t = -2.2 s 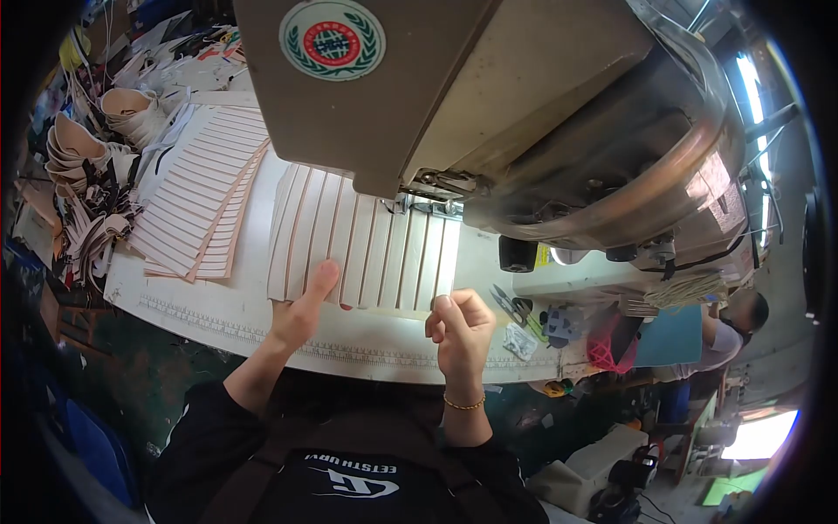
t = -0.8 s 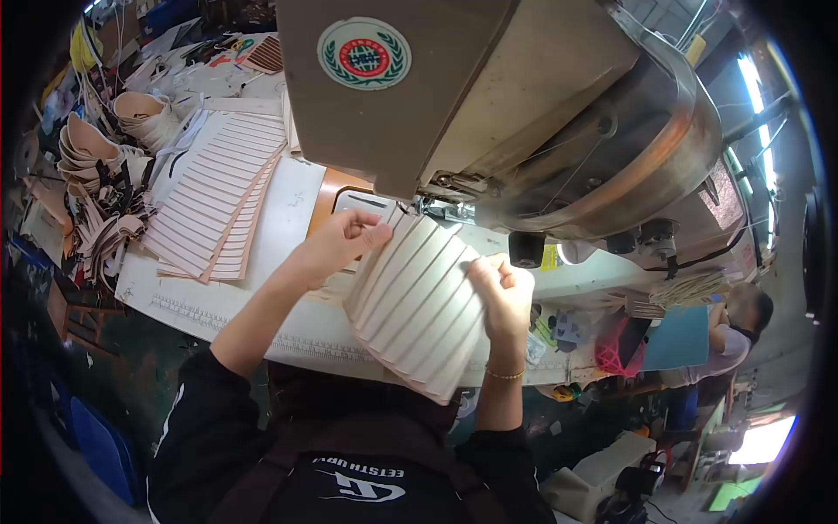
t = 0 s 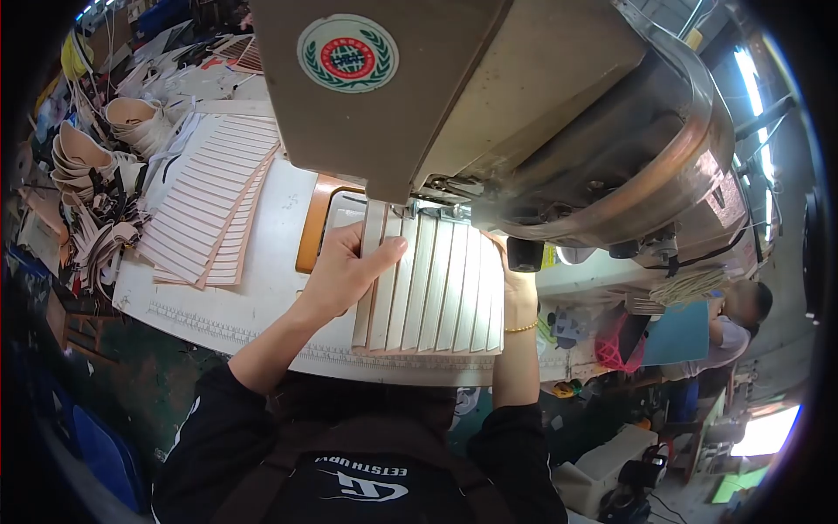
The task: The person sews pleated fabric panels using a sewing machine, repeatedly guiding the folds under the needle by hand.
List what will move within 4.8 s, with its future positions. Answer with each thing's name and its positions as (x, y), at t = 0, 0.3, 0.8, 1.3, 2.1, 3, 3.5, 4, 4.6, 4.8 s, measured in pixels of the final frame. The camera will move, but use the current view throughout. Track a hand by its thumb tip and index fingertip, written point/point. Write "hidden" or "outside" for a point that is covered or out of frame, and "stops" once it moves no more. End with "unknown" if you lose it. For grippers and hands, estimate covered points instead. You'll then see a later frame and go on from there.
cream pleated fabric panel: (429, 286) (417, 277) (431, 259) (443, 231) (352, 204) (350, 251) (364, 266) (369, 230) (322, 192) (329, 225)
left hand: (396, 250)/(392, 262) (392, 282)/(388, 293) (391, 260)/(385, 268) (394, 216)/(386, 222) (379, 206)/(377, 194) (381, 305)/(381, 269) (340, 311)/(332, 268) (342, 246)/(344, 224) (354, 192)/(364, 194) (348, 256)/(356, 280)
right hand: (485, 246)/(479, 242) (463, 293)/(481, 270) (488, 277)/(502, 262) (495, 238)/(503, 226) (494, 234)/(499, 234) (404, 263)/(398, 267) (413, 280)/(414, 290) (416, 267)/(415, 276) (418, 251)/(414, 260) (381, 256)/(382, 260)

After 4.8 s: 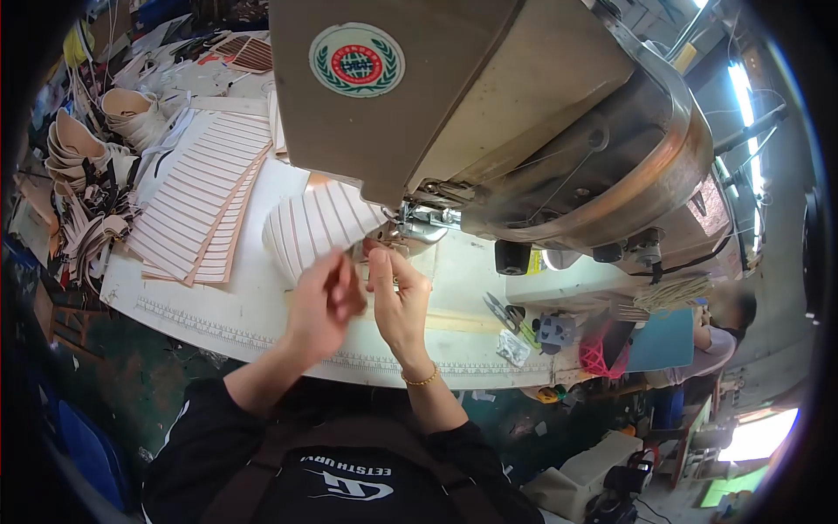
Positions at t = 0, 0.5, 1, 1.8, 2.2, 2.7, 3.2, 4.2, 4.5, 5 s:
cream pleated fabric panel: (321, 225) (396, 308) (421, 286) (429, 257) (440, 237) (449, 259) (363, 206) (337, 254) (350, 274) (349, 250)
left hand: (339, 256)/(346, 280) (374, 244)/(373, 244) (397, 253)/(387, 274) (391, 255)/(382, 276) (390, 229)/(383, 245) (386, 180)/(388, 177) (371, 204)/(367, 195) (368, 298)/(372, 277) (325, 317)/(322, 280) (325, 274)/(319, 242)
right hand: (371, 257)/(372, 261) (459, 283)/(458, 285) (481, 253)/(486, 264) (473, 268)/(485, 255) (484, 242)/(490, 227) (486, 240)/(486, 253) (726, 301)/(728, 290) (455, 301)/(436, 299) (391, 281)/(388, 295) (399, 290)/(400, 306)

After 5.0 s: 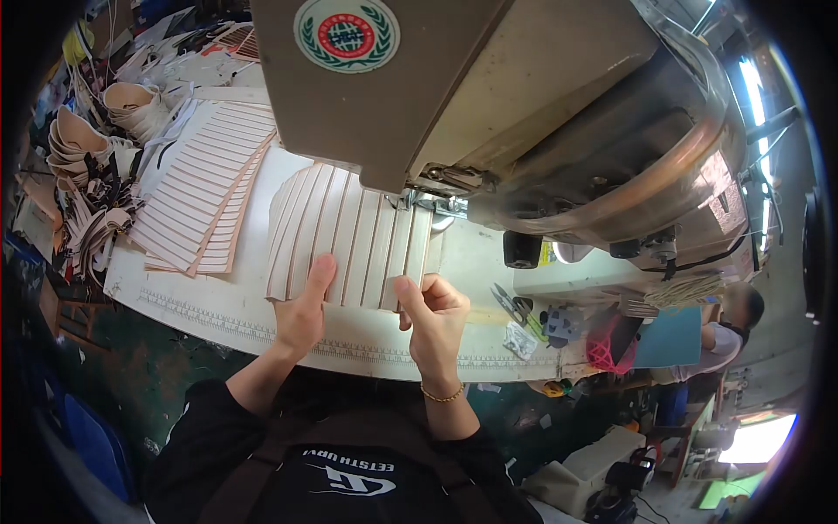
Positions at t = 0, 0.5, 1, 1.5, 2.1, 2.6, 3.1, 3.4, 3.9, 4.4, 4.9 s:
cream pleated fabric panel: (351, 240) (353, 209) (315, 199) (400, 297) (431, 285) (430, 275) (439, 266) (444, 249) (450, 242) (338, 160) (334, 164)
left hand: (326, 264)/(320, 231) (336, 201)/(337, 189) (346, 226)/(355, 248) (381, 231)/(376, 231) (399, 232)/(383, 248) (400, 239)/(390, 248) (397, 263)/(386, 268) (397, 247)/(388, 253) (392, 204)/(393, 206) (366, 161)/(364, 172) (362, 171)/(347, 200)
right hand: (403, 282)/(403, 298) (412, 237)/(411, 258) (396, 244)/(389, 256) (457, 259)/(451, 257) (480, 243)/(471, 239) (479, 242)/(483, 227) (458, 293)/(485, 270) (484, 256)/(488, 238) (484, 220)/(485, 223) (490, 205)/(491, 208) (496, 229)/(502, 236)

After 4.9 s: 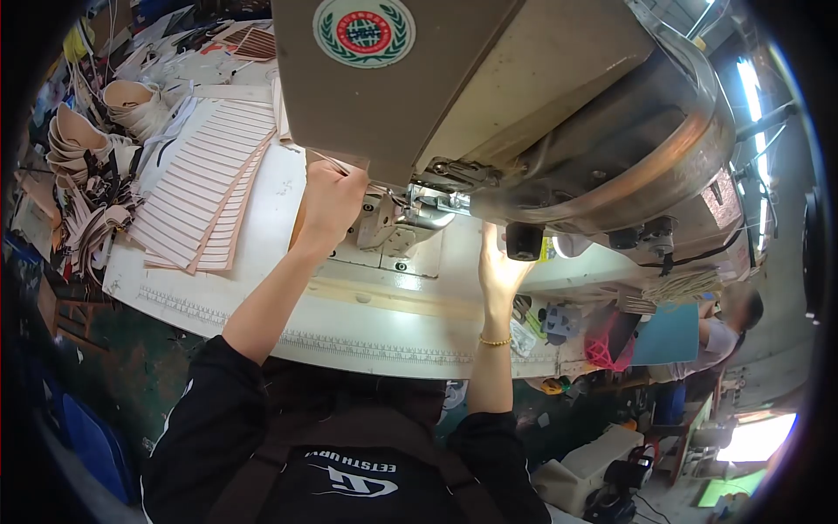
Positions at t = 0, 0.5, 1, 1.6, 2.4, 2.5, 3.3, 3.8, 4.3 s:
cream pleated fabric panel: (335, 161) (327, 221) (348, 252) (353, 236) (318, 193) (304, 198) (292, 96) (304, 128) (304, 128)
cream pleated fabric panel: (200, 179) (200, 179) (200, 179) (200, 179) (200, 179) (200, 179) (200, 179) (199, 176) (107, 202)
left hand: (364, 167)/(349, 196) (354, 229)/(365, 228) (311, 281)/(327, 252) (350, 280)/(348, 249) (370, 185)/(373, 199) (369, 183)/(371, 203) (294, 88)/(286, 87) (201, 122)/(190, 120) (110, 100)/(116, 94)
right hand: (495, 226)/(501, 233) (410, 247)/(398, 251) (388, 245)/(380, 254) (403, 266)/(397, 271) (421, 228)/(411, 238) (430, 237)/(419, 246) (412, 343)/(414, 350) (412, 343)/(415, 348) (379, 316)/(374, 307)

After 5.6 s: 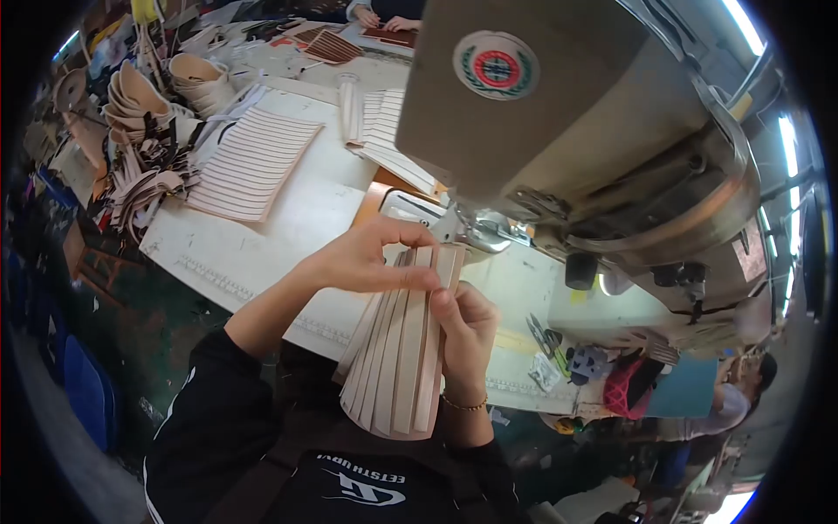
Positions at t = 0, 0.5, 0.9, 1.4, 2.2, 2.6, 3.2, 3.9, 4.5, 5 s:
cream pleated fabric panel: (399, 341) (415, 313) (417, 311) (392, 304) (399, 275) (402, 248) (407, 206) (377, 196) (406, 298) (407, 276)
left hand: (423, 274)/(437, 249) (458, 228)/(449, 229) (447, 231)/(439, 216) (400, 375)/(391, 336) (375, 324)/(373, 283) (389, 274)/(388, 238) (413, 205)/(421, 194) (415, 195)/(422, 211) (409, 228)/(406, 211) (413, 217)/(408, 220)
right hand: (438, 291)/(429, 299) (472, 254)/(455, 251) (463, 269)/(453, 267) (452, 329)/(437, 328) (434, 358)/(425, 359) (448, 312)/(437, 315) (478, 248)/(461, 261) (472, 264)/(454, 272) (471, 286)/(462, 294) (472, 282)/(463, 291)

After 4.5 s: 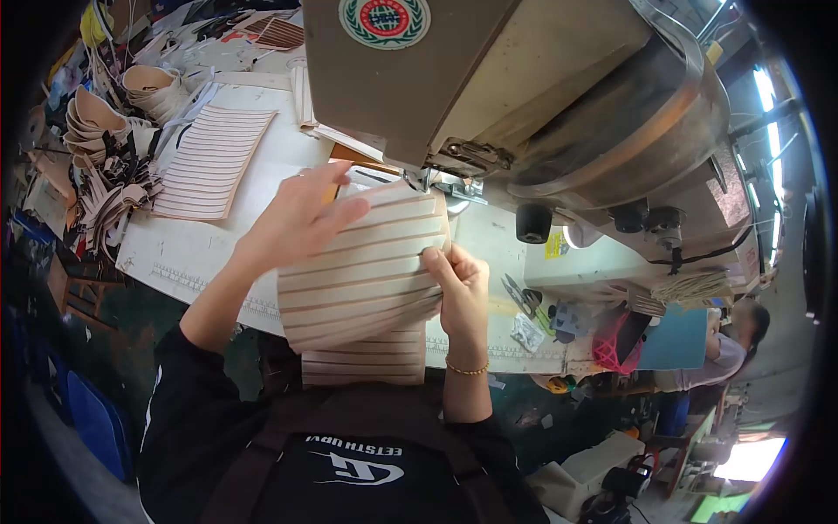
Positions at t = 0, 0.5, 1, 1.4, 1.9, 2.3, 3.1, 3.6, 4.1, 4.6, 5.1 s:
cream pleated fabric panel: (367, 272) (364, 250) (433, 274) (441, 274) (452, 252) (457, 229) (392, 177) (349, 296) (365, 263) (370, 233) (369, 200)
left hand: (356, 201)/(353, 184) (361, 189)/(358, 193) (395, 284)/(392, 288) (404, 290)/(400, 296) (406, 259)/(399, 265) (408, 236)/(402, 242) (367, 122)/(371, 120) (333, 341)/(331, 277) (321, 314)/(303, 261) (333, 246)/(338, 219) (349, 181)/(356, 174)
right hand: (430, 252)/(422, 261) (430, 248)/(423, 258) (407, 314)/(459, 286) (453, 316)/(476, 300) (482, 282)/(504, 271) (494, 239)/(516, 230) (497, 202)/(489, 199) (429, 227)/(415, 246) (432, 223)/(422, 240) (414, 269)/(409, 276) (426, 225)/(420, 237)

